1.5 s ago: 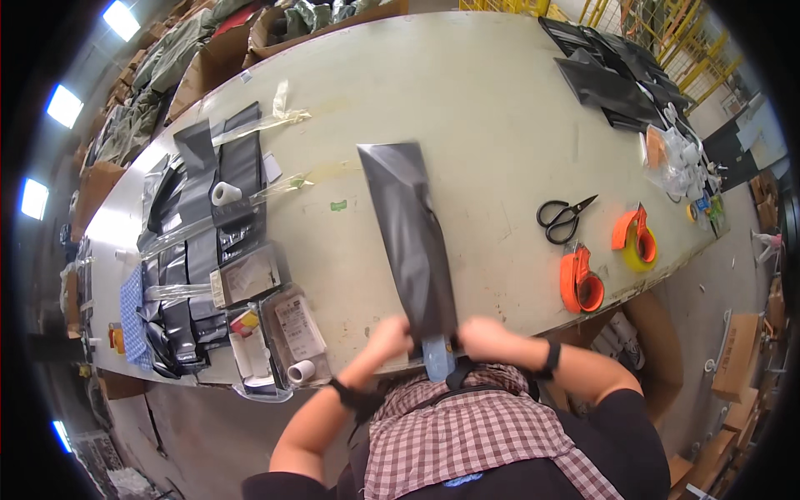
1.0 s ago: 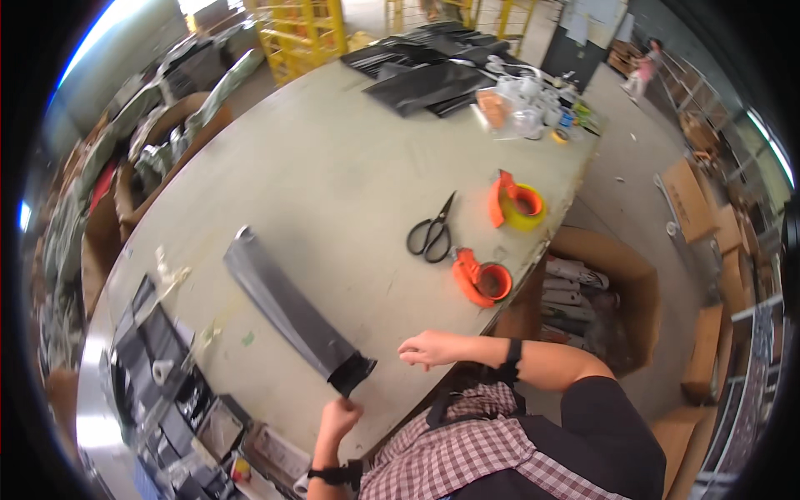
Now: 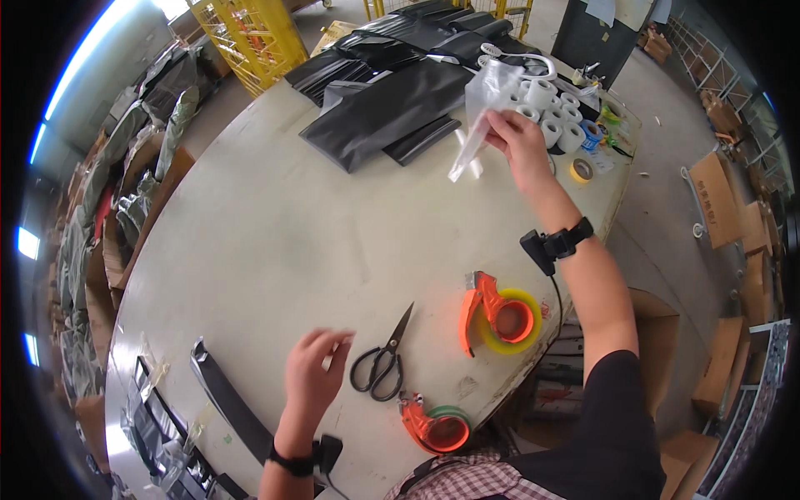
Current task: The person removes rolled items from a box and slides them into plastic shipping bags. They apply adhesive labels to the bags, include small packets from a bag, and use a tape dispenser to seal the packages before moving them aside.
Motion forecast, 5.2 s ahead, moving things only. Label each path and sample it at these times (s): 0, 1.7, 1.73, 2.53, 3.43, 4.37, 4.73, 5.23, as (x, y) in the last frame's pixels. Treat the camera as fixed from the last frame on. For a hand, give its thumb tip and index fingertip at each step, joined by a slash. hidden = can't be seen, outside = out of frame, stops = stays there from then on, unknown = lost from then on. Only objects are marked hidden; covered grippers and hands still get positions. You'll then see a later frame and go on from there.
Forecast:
clear zip bag of packets: (485, 115) (320, 392) (320, 394) (325, 387) (302, 401) (322, 388) (372, 360) (413, 255)
bunch of orange packets: hidden (302, 373) (303, 374) (302, 377) (296, 405) (304, 371) (384, 356) (483, 335)
left hand: (350, 342)/(350, 334) (396, 427)/(387, 419) (397, 426)/(389, 419) (362, 434)/(359, 438) (362, 429)/(357, 431) (285, 381)/(287, 372) (323, 320)/(338, 305) (363, 233)/(361, 230)
right hand: (495, 113)/(491, 115) (386, 405)/(393, 412) (386, 405)/(393, 412) (398, 400)/(410, 397) (359, 411)/(344, 398) (320, 386)/(320, 365) (377, 357)/(377, 332) (491, 323)/(492, 297)

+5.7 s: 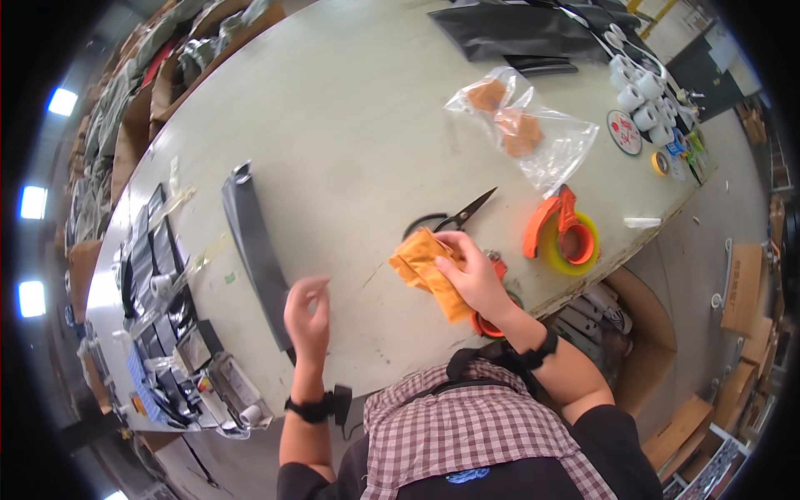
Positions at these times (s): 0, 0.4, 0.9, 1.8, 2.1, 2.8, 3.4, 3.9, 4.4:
dark gray plastic shipping bag: (259, 262) (259, 262) (275, 266) (269, 259) (283, 258) (284, 281) (289, 284) stops
bunch of orange packets: (429, 269) (469, 213) (450, 213) stops
left hand: (328, 283)/(329, 277) (288, 377)/(286, 372) (298, 332)/(285, 320) (298, 328)/(291, 320) (307, 332)/(278, 316) (337, 355)/(333, 352) (317, 437)/(316, 432) (342, 354)/(340, 350) (318, 439)/(317, 437)
right hand: (444, 254)/(444, 234) (482, 199)/(493, 186) (447, 225)/(473, 213) (307, 317)/(302, 320) (332, 330)/(337, 298) (343, 342)/(344, 350) (353, 329)/(364, 340) (346, 339)/(344, 349) (353, 337)/(362, 345)

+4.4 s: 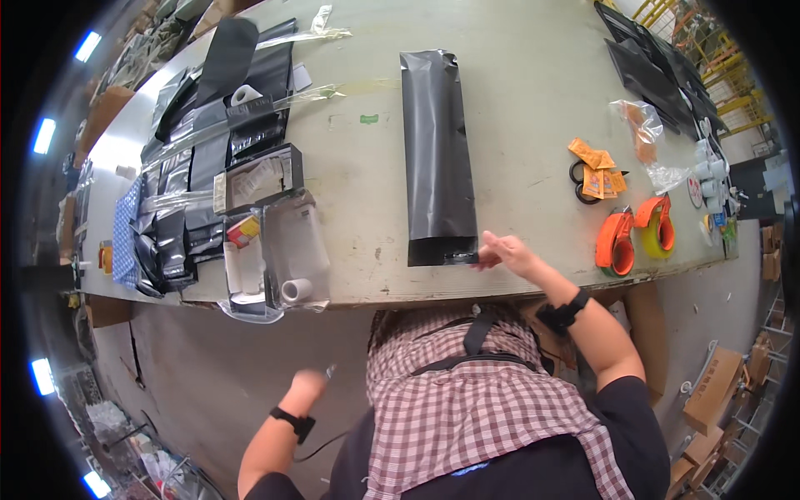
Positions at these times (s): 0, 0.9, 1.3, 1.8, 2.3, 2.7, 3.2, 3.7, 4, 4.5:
dark gray plastic shipping bag: (440, 157) (455, 136) (447, 134) (451, 175) (440, 181) (446, 174) stops
white shipping label: hidden hidden hidden (303, 235) (303, 234) (372, 243) (431, 210) (419, 245) (435, 242) (478, 149)
left hand: (342, 358)/(341, 355) (435, 209)/(433, 214) (427, 185)/(420, 200) (422, 243)/(407, 250) (312, 229)/(306, 235) (378, 221)/(373, 221) (427, 259)/(428, 257) (428, 259)/(428, 258) (433, 251)/(429, 254) (339, 394)/(335, 393)
right hand: (485, 234)/(483, 249) (503, 205)/(506, 208) (481, 179)/(486, 188) (482, 244)/(480, 207) (465, 240)/(461, 218) (417, 229)/(402, 231) (435, 188)/(437, 189) (435, 196)/(438, 185) (435, 247)/(433, 247) (497, 161)/(481, 156)

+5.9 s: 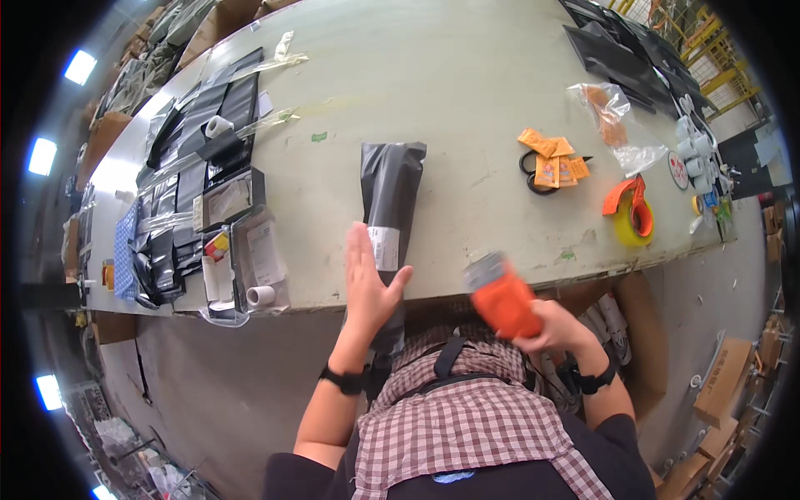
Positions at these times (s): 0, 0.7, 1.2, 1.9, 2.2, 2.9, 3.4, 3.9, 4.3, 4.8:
dark gray plastic shipping bag: (389, 237) (377, 249) (377, 249) (377, 249) (377, 249) (367, 240) (358, 237) (394, 234) (395, 227) (426, 199)
white shipping label: (382, 247) (376, 247) (376, 247) (376, 247) (376, 247) (351, 246) (364, 240) (379, 233) (393, 226) (425, 190)
orange tape dispenser with green roll: (502, 300) (433, 368) (407, 382) (393, 398) (402, 368) (393, 347) (418, 346) (532, 300) (570, 247) (570, 247)
left hand: (396, 258)/(367, 225) (294, 314)/(299, 309) (385, 355)/(395, 352) (397, 348)/(397, 349) (320, 317)/(324, 322) (343, 308)/(374, 313) (327, 312)/(347, 316) (366, 321)/(334, 293) (404, 303)/(403, 280) (429, 257)/(435, 251)
right hand: (515, 336)/(515, 319) (478, 385)/(475, 367) (465, 386)/(466, 374) (450, 405)/(447, 391) (457, 380)/(451, 366) (403, 342)/(423, 336) (431, 344)/(441, 338) (539, 297)/(543, 304) (486, 280)/(497, 257) (456, 278)/(444, 253)

